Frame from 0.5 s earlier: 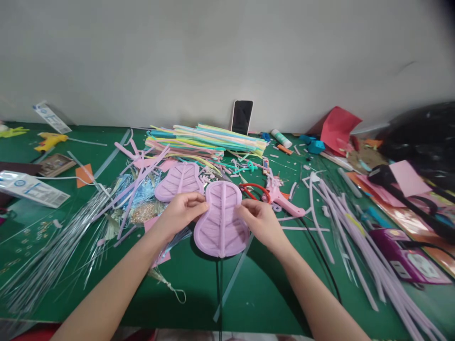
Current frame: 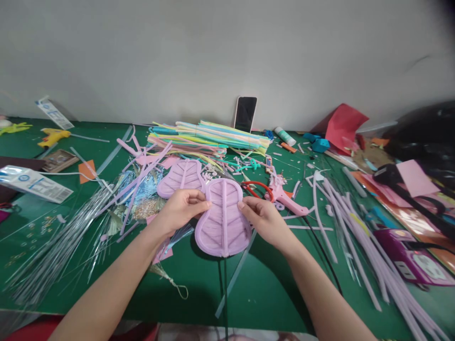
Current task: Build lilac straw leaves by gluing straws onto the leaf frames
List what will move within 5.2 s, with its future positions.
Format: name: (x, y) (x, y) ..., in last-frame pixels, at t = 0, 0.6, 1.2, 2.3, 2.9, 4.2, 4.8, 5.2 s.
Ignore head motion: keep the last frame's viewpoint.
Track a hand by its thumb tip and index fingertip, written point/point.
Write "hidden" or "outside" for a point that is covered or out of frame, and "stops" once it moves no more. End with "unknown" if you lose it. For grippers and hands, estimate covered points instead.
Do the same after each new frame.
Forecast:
lilac straw leaf on a wire stem: (223, 220) (256, 218) (232, 226) (188, 194) (197, 199) (202, 205) stops
scissors with red and yellow handles: (251, 189) (251, 189) (251, 189) (258, 206) (252, 197) (244, 212) stops
left hand: (217, 207)/(207, 207) (226, 206)/(227, 210) (224, 200)/(221, 198) (183, 178)/(187, 175) (188, 177)/(196, 175) stops
right hand: (235, 205)/(246, 217) (246, 191)/(236, 196) (241, 198)/(235, 192) (263, 214)/(276, 215) (258, 203)/(267, 214) (156, 162)/(152, 156) (159, 168)/(155, 159) (153, 173)/(148, 164)

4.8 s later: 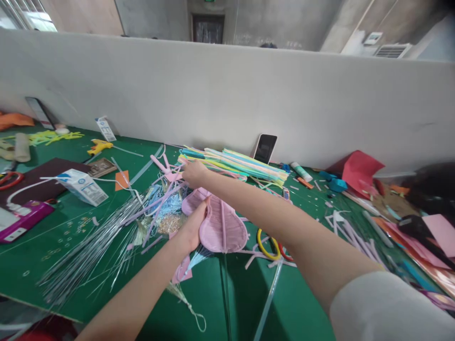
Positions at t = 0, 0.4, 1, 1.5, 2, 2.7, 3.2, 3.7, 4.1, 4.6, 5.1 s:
lilac straw leaf on a wire stem: (223, 226) (224, 227) (222, 226) (222, 229) (233, 254) (231, 253) (233, 254) (231, 255) (231, 254) (230, 255) (227, 256)
lilac fuzzy straw: hidden (166, 167) (252, 128) (263, 129) (315, 212) (316, 207) (317, 205) (299, 205) (283, 205) (295, 213) (278, 236)
lilac fuzzy straw: hidden hidden (240, 148) (234, 177) (234, 177) (234, 177) (255, 203) (234, 206) (215, 208) (166, 240) (166, 240)
lilac fuzzy straw: hidden hidden (247, 135) (246, 183) stops
left hand: (216, 197)/(222, 198) (216, 198)/(223, 198) (215, 199)/(223, 200) (217, 200)/(225, 205) (234, 212)/(235, 209) (232, 214)/(233, 210) (234, 215)/(233, 212) (230, 209)/(233, 214) (222, 208)/(233, 211) (230, 209)/(233, 214) (229, 211)/(226, 216)
right hand: (186, 185)/(183, 177) (180, 189)/(177, 181) (247, 154)/(242, 168) (260, 153)/(253, 171) (263, 208)/(260, 206) (255, 204)/(254, 205) (269, 206)/(260, 207) unknown

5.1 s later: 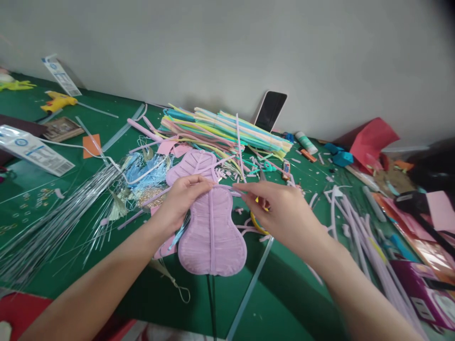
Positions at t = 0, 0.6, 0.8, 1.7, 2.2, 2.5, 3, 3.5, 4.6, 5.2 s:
lilac straw leaf on a wire stem: (213, 234) (211, 234) (210, 234) (201, 232) (204, 228) (202, 228) (207, 231) stops
lilac fuzzy straw: (274, 213) (249, 260) (243, 260) (219, 275) (237, 234) (225, 203) (226, 208) (226, 210) (228, 212) (247, 264)
left hand: (218, 185)/(214, 190) (213, 186)/(218, 183) (214, 186)/(218, 185) (216, 185)/(214, 186) (210, 182)/(207, 182) (213, 182)/(210, 183) stops
right hand: (248, 195)/(234, 186) (233, 203)/(224, 199) (232, 202)/(224, 194) (222, 220)/(224, 192) (234, 233)/(228, 212) (223, 237)/(220, 213) (238, 233)/(222, 220) (250, 235)/(223, 221) (239, 233)/(224, 220) (238, 229)/(225, 219)

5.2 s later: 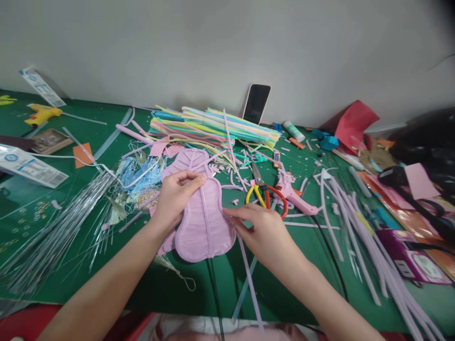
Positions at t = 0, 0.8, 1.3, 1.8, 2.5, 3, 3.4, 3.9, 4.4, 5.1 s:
lilac straw leaf on a wire stem: (205, 222) (207, 222) (214, 221) (204, 214) (214, 211) (215, 212) (214, 210) (221, 204) (221, 204) (224, 218)
pink hot glue gun: (292, 193) (292, 193) (292, 193) (292, 193) (290, 187) (334, 178) (359, 151) (287, 164) (271, 163) (279, 169)
lilac fuzzy straw: (242, 246) (254, 248) (242, 185) (247, 218) (267, 249) stops
left hand: (209, 178)/(204, 179) (210, 178)/(206, 180) (217, 183)/(217, 175) (207, 178)/(203, 176) (211, 180)/(209, 181) (213, 183)/(208, 183) (214, 183)/(211, 178) (261, 228)/(263, 231) (258, 222)/(260, 249) (216, 194)/(205, 187)
right hand: (234, 219)/(221, 211) (229, 213)/(226, 199) (232, 174)/(230, 172) (233, 167)/(233, 163) (293, 200)/(292, 193) (329, 193)/(340, 179) (321, 174)/(349, 165) (265, 182)/(288, 172) (257, 181)/(276, 172) (264, 176)/(262, 189)

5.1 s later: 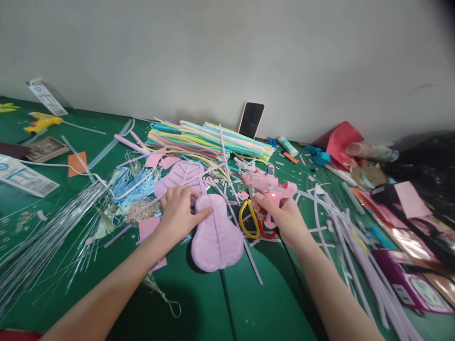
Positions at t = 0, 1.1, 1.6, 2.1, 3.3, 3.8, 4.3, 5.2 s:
lilac straw leaf on a wire stem: (216, 234) (229, 240) (229, 241) (229, 241) (228, 239) (227, 239) (226, 238) (222, 238)
pink hot glue gun: (269, 188) (275, 199) (275, 199) (276, 200) (280, 199) stops
left hand: (209, 209)/(199, 201) (225, 214)/(221, 196) (225, 215)/(221, 197) (224, 215)/(221, 197) (223, 213)/(218, 195) (222, 213)/(216, 195) (221, 212)/(215, 195) (219, 210)/(211, 195)
right hand: (256, 193)/(255, 205) (260, 210)/(256, 204) (262, 211)/(254, 200) (266, 212)/(260, 207) (269, 213)/(262, 206) (272, 213)/(269, 209) (272, 213)/(271, 211) (274, 216)/(268, 212)

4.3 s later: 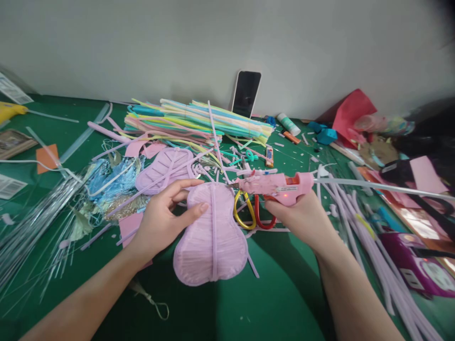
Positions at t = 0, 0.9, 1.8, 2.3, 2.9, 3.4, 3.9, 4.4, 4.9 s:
pink hot glue gun: (278, 187) (277, 188) (281, 195) (278, 196) (277, 195) (278, 196) (277, 197) (277, 198) (278, 200)
right hand: (268, 202)/(266, 199) (270, 205)/(264, 200) (263, 206)/(258, 199) (265, 209)/(272, 215) (267, 209)/(274, 215) (268, 210)/(280, 217) (267, 211)/(269, 216) (267, 213)/(265, 215) (267, 214)/(263, 215)

